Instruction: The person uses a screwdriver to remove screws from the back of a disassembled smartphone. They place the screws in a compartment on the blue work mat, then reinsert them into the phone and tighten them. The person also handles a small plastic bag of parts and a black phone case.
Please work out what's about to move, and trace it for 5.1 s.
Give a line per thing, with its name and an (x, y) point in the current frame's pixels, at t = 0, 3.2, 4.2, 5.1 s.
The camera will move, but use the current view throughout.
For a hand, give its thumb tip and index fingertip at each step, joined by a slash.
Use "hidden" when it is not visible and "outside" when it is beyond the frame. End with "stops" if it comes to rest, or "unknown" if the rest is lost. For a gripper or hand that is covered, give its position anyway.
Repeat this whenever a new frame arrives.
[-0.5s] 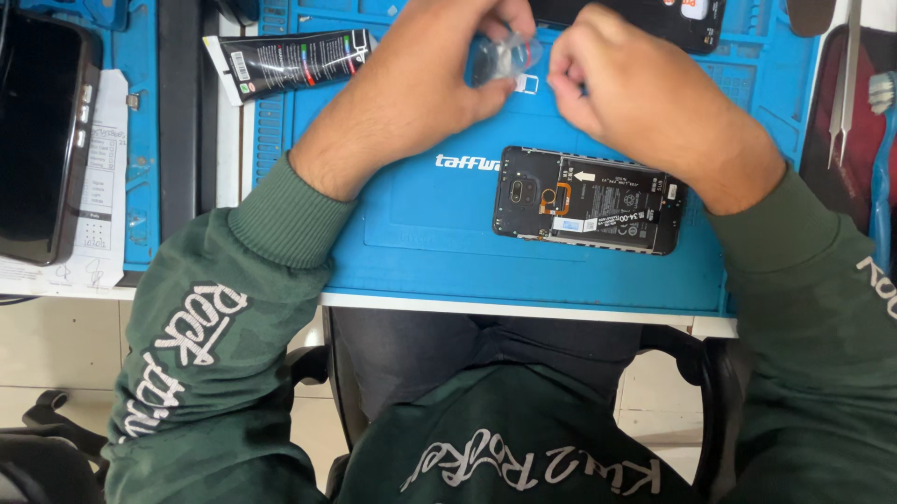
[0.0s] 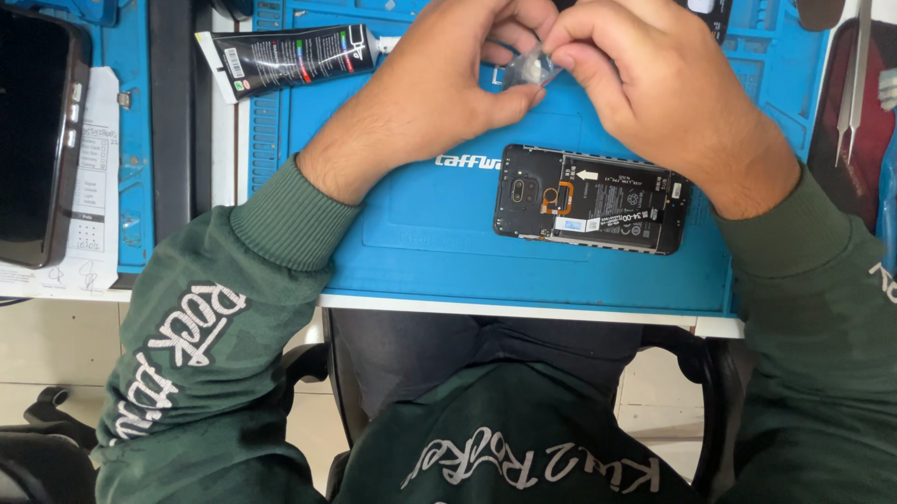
left hand: (537, 91)/(549, 32) outside outside outside
right hand: (573, 55)/(573, 52) outside outside (762, 37)/(749, 41)

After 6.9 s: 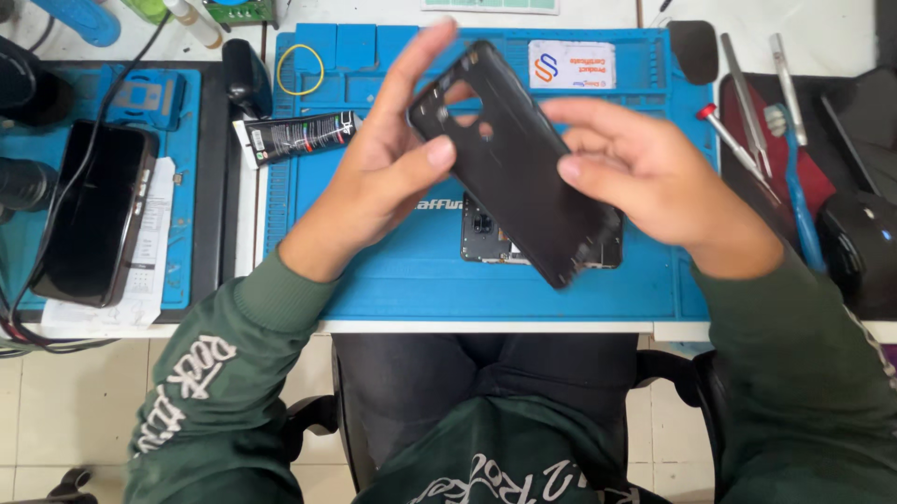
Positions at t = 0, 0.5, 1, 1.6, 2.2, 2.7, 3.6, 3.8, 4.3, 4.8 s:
black phone back cover: (514, 164) (544, 219) (553, 226) (367, 86) (411, 223) (468, 246) stops
disassembled smartphone: (533, 238) (533, 238) (533, 238) (531, 230) (564, 216) (556, 213) (552, 206) stops
left hand: (455, 156)/(443, 45) (459, 240)/(463, 128) (486, 253)/(478, 153) (238, 36)/(226, 63) (342, 210)/(343, 168) (514, 227)/(451, 84) (537, 183)/(499, 111) stops
right hand: (567, 168)/(536, 114) (591, 218)/(550, 185) (567, 192)/(571, 158) (526, 272)/(506, 200) (576, 261)/(537, 157) (562, 229)/(535, 157) (574, 198)/(562, 193) (565, 206)/(565, 203) (561, 208)/(566, 209) (565, 208)/(571, 208)

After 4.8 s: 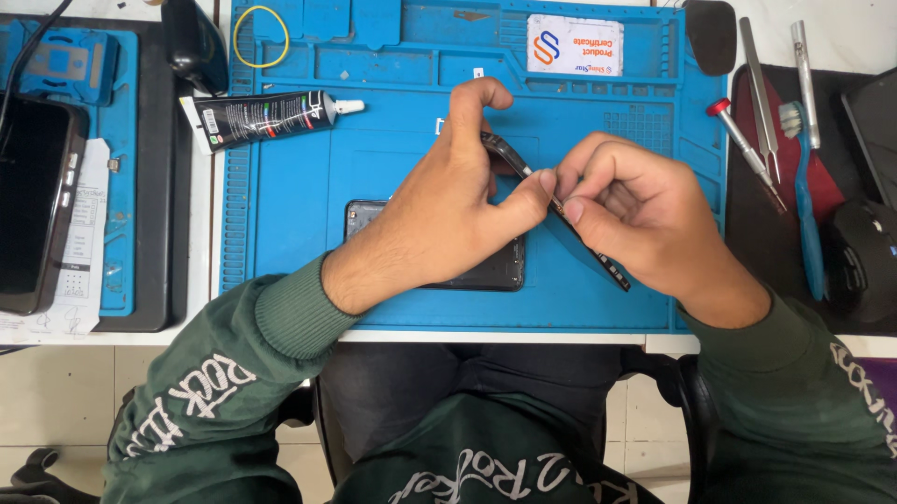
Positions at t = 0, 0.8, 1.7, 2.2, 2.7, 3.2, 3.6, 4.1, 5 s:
disassembled smartphone: (555, 207) (555, 211) (557, 211) (556, 212) (556, 212) (557, 213) (556, 212) (555, 211) (546, 166)
left hand: (545, 189)/(500, 98) (545, 186)/(498, 111) (547, 185)/(497, 114) (549, 183)/(496, 112) (548, 185)/(498, 113) (546, 183)/(496, 113) (546, 180)/(496, 113) (546, 180)/(496, 113) (486, 103)/(506, 90)
right hand: (571, 210)/(579, 211) (572, 208)/(579, 210) (569, 212)/(580, 207) (569, 212)/(578, 207) (570, 214)/(579, 207) (569, 212)/(578, 207) (571, 213)/(580, 206) (570, 212)/(579, 207) (571, 186)/(567, 112)

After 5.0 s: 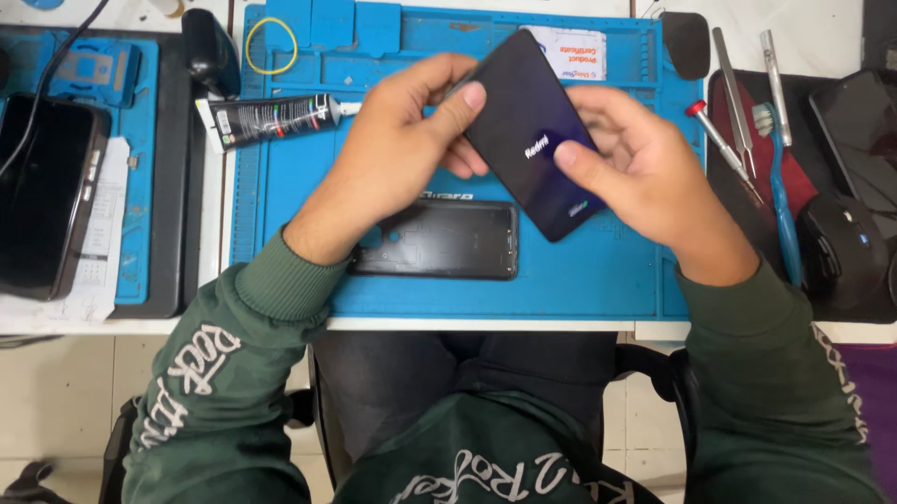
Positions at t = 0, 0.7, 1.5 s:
disassembled smartphone: (533, 136) (532, 119) (518, 146)
left hand: (479, 88)/(497, 79) (431, 290)/(404, 197) (459, 291)/(447, 246)
right hand: (556, 165)/(553, 101) (547, 197)/(564, 76) (533, 215)/(541, 108)

